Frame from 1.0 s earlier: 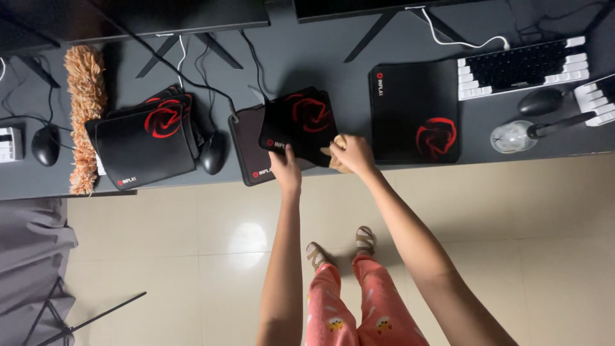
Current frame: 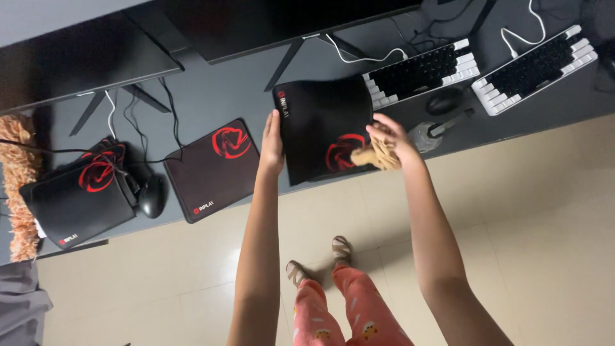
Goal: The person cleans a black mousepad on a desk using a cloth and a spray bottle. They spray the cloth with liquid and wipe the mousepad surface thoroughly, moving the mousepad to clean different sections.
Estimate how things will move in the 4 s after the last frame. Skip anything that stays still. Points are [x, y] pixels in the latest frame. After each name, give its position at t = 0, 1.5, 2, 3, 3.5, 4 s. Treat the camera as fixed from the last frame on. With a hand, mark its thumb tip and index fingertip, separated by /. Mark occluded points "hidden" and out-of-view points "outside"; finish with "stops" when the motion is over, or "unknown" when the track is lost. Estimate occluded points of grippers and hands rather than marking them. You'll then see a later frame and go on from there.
black mousepad with red logo: [325, 129] [345, 124] stops
tan cleaning cloth: [379, 152] [223, 177] [214, 171] [210, 163] [248, 140] [238, 169]
left hand: [274, 115]/[280, 110] [224, 200]/[213, 187] [241, 215]/[224, 200] [252, 193]/[224, 185] [260, 188]/[226, 174] [250, 196]/[238, 179]
right hand: [370, 130]/[369, 117] [228, 158]/[229, 156] [214, 193]/[204, 182] [206, 174]/[195, 160] [245, 146]/[236, 131] [235, 182]/[228, 169]

